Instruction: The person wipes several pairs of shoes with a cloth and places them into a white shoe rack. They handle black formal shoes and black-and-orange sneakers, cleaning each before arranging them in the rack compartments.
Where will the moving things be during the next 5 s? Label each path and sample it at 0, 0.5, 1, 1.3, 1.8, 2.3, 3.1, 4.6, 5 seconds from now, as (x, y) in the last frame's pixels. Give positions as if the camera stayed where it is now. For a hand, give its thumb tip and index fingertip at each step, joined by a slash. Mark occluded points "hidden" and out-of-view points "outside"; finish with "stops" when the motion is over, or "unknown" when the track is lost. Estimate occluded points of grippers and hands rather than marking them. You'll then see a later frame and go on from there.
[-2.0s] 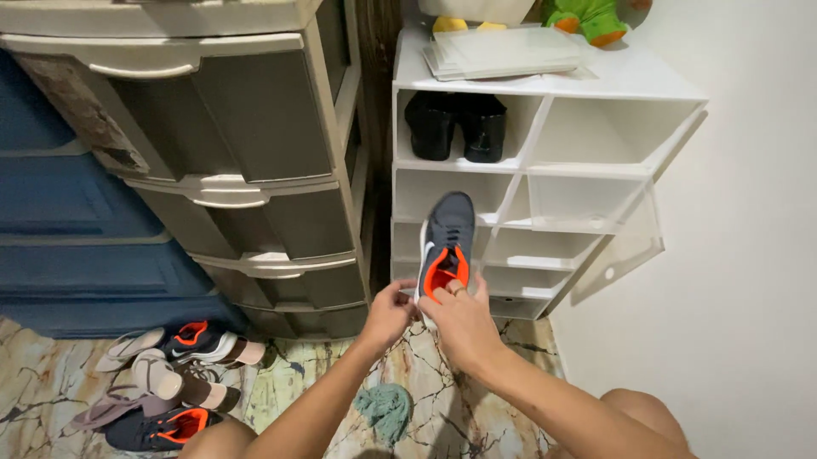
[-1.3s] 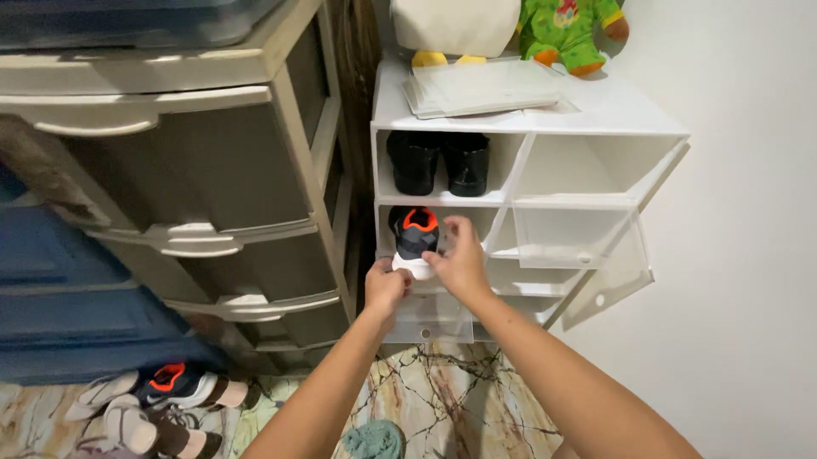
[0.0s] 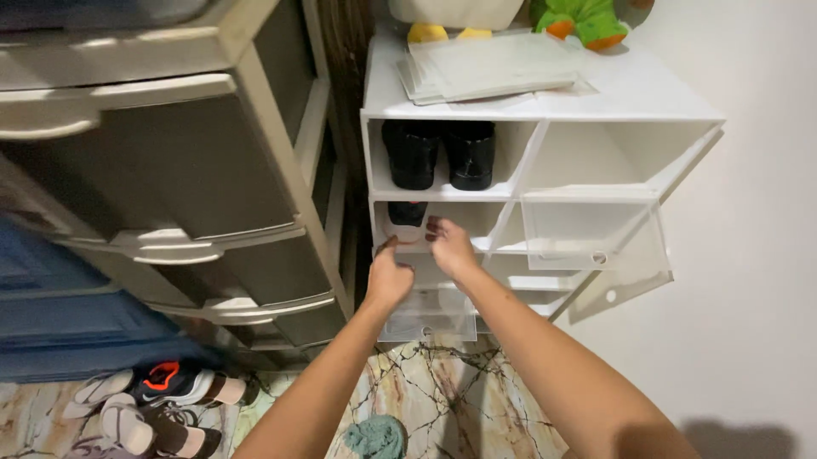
black-and-orange sneaker: (171, 382) (171, 382) (171, 382) (171, 382) (171, 382) (171, 382) (189, 361) (321, 399) (372, 400)
left hand: (408, 262)/(400, 233) (397, 305)/(394, 270) (398, 330)/(391, 289) (366, 366)/(357, 322) (266, 453)/(248, 410) (197, 443)/(178, 414) (208, 375)/(196, 357) (313, 392)/(314, 371) (367, 382)/(367, 361)
right hand: (438, 239)/(428, 217) (438, 286)/(436, 255) (420, 322)/(423, 285) (383, 353)/(383, 309) (291, 439)/(282, 390) (249, 406)/(219, 384) (266, 360)/(252, 352) (324, 402)/(301, 359) (370, 392)/(374, 370)

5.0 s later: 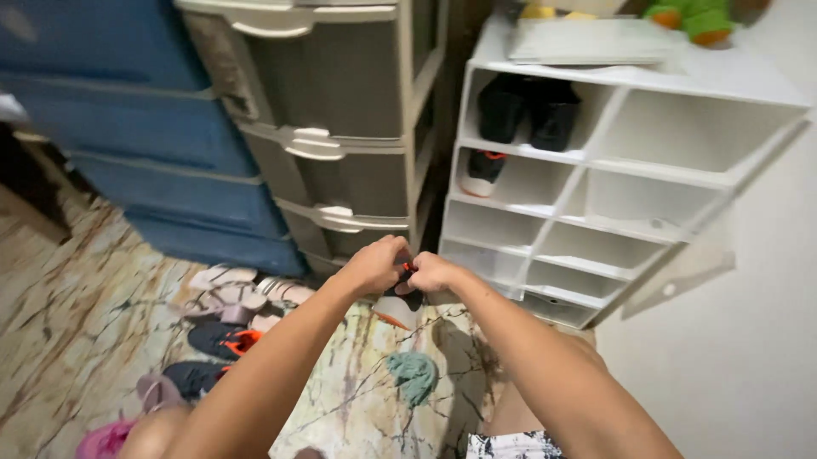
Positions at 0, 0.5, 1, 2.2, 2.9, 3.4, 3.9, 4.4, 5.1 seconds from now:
black-and-orange sneaker: (402, 293) (461, 301) (490, 322) (486, 332) (486, 330) (487, 332) (491, 332) (491, 326) (483, 304)
green cloth: (412, 376) (412, 376) (412, 376) (412, 376) (433, 348) (443, 344) (461, 319) (460, 315) (450, 284)
left hand: (402, 273)/(405, 260) (428, 261)/(430, 231) (438, 277)/(445, 255) (430, 346)/(427, 338) (431, 352)/(427, 351) (437, 333)/(437, 332) (449, 320)/(449, 313) (451, 311)/(447, 303) (452, 271)/(452, 260)
right hand: (401, 292)/(408, 282) (454, 276)/(456, 280) (492, 298)/(497, 309) (477, 330)/(487, 315) (476, 336)/(482, 340) (470, 352)/(482, 353) (477, 375)/(487, 372) (483, 349)/(490, 340) (481, 308)/(487, 299)

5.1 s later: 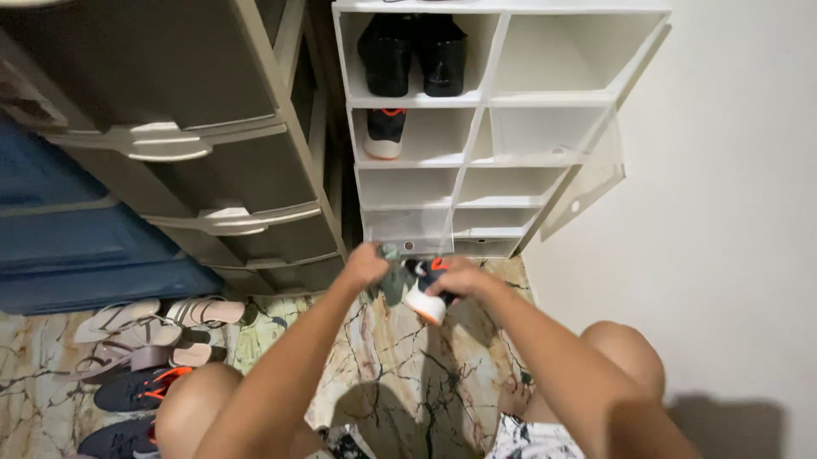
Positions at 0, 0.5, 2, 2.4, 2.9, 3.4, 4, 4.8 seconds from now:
black-and-orange sneaker: (429, 288) (460, 242) (433, 203) (432, 192) (444, 192) (442, 190) (435, 220) (451, 239)
green cloth: (389, 274) (395, 219) (389, 149) (406, 175) (414, 239) (409, 206) (404, 228) (420, 198)
left hand: (388, 260)/(385, 246) (392, 192)/(396, 189) (387, 121)/(379, 106) (402, 173)/(399, 158) (421, 233)/(420, 215) (413, 195)/(417, 178) (402, 217)/(404, 200) (409, 215)/(412, 197)
right hand: (428, 293)/(431, 279) (462, 243)/(453, 221) (444, 272)/(460, 256) (434, 253)/(447, 237) (435, 238)/(447, 224) (440, 240)/(446, 209) (427, 214)/(440, 199) (434, 199)/(439, 196)

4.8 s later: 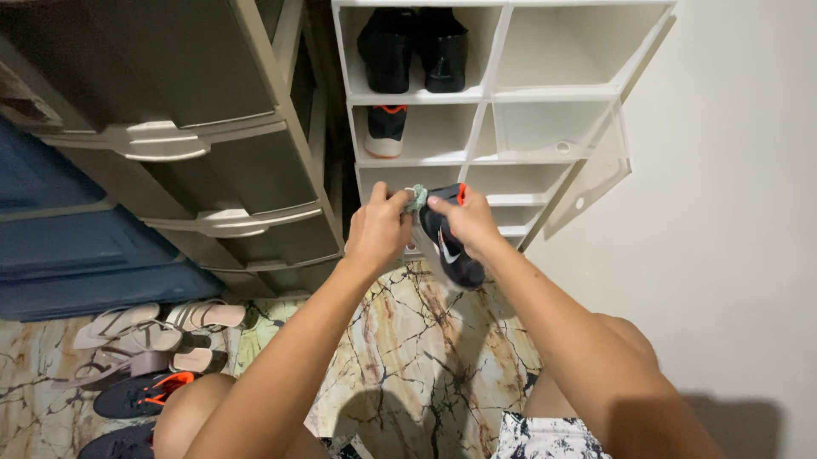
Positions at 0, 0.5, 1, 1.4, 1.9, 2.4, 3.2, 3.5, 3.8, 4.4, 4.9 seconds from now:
black-and-orange sneaker: (449, 240) (439, 238) (443, 231) (434, 236) (446, 230) (444, 230) (465, 231) (473, 230) (473, 231) (453, 230) (425, 215)
green cloth: (416, 199) (423, 219) (425, 234) (427, 180) (433, 229) (436, 198) (442, 250) (437, 298) (405, 292) (380, 317) (392, 333)
left hand: (405, 217)/(408, 198) (414, 229)/(419, 213) (415, 245)/(422, 229) (420, 191)/(424, 174) (423, 238)/(428, 218) (428, 212)/(430, 196) (432, 259)/(438, 241) (428, 304)/(435, 293) (406, 291)/(411, 281) (379, 303)/(373, 295) (386, 252)/(394, 246)
right hand: (431, 199)/(436, 196) (453, 178)/(449, 182) (457, 170)/(451, 175) (444, 169)/(435, 175) (460, 169)/(451, 173) (453, 164)/(443, 170) (490, 176)/(477, 180) (506, 186)/(499, 182) (483, 184)/(475, 188) (430, 281)/(428, 263) (423, 287)/(414, 274)

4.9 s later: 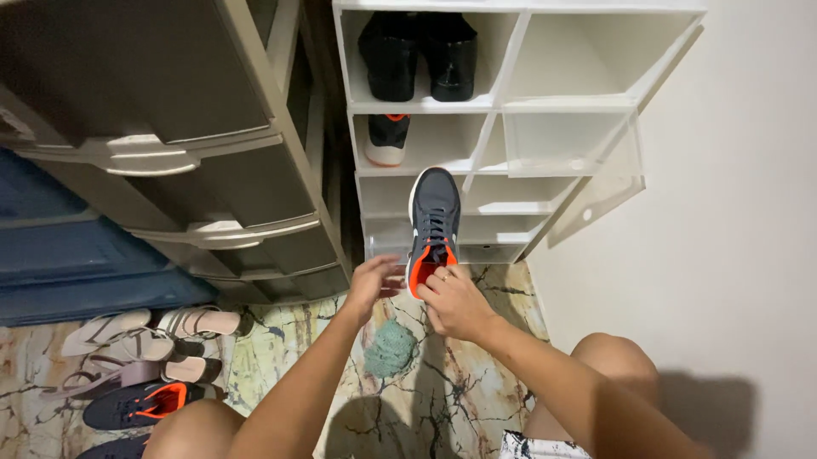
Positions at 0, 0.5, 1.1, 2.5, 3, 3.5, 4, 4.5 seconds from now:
black-and-orange sneaker: (387, 138) (387, 138) (387, 138) (387, 138) (387, 138) (387, 138) (406, 143) (412, 143)
black-and-orange sneaker: (434, 229) (436, 175) (441, 155) (449, 132) stops
left hand: (389, 265)/(398, 257) (427, 215)/(417, 201) (416, 152)/(429, 173) (440, 161)/(434, 143) (432, 160)/(433, 142) (433, 170)/(431, 146) (409, 157)/(410, 126) (409, 150)/(405, 135)
right hand: (430, 307)/(421, 293) (446, 244)/(434, 220) (432, 192)/(465, 158) (448, 165)/(466, 140) (456, 169)/(458, 140) (449, 169)/(457, 139) (440, 154)/(450, 138) (449, 152)/(453, 140)

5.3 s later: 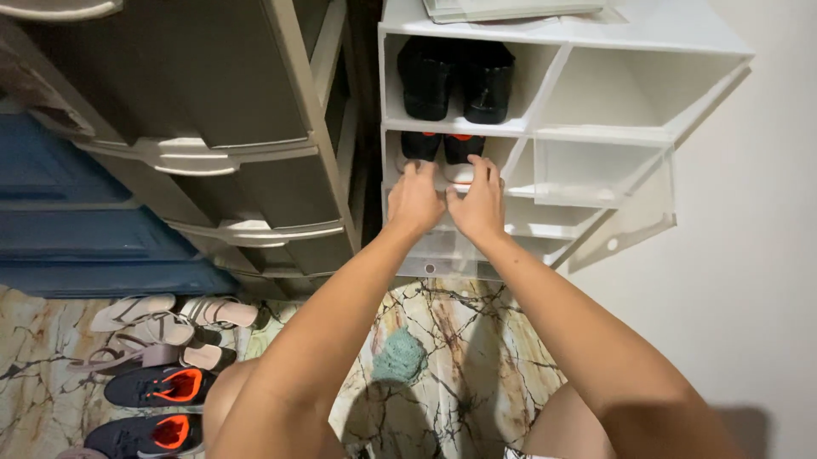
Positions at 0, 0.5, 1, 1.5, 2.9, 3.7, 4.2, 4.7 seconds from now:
black-and-orange sneaker: (417, 150) (430, 170) stops
black-and-orange sneaker: (462, 154) (479, 173) stops
green cloth: (400, 356) (400, 356) (400, 356) (400, 356) (433, 323) (480, 267) (609, 179) (646, 104)
left hand: (439, 195)/(433, 166) (433, 243)/(433, 217) (427, 301)/(431, 298) (409, 353)/(413, 343) (435, 303)/(432, 295) (455, 241)/(458, 231) (549, 171)/(567, 147) (569, 138)/(582, 113)
right hand: (451, 189)/(473, 154) (452, 245)/(464, 226) (460, 302)/(466, 306) (443, 355)/(445, 349) (439, 323)/(442, 304) (468, 264)/(479, 243) (605, 177)/(620, 167) (634, 147)/(632, 109)

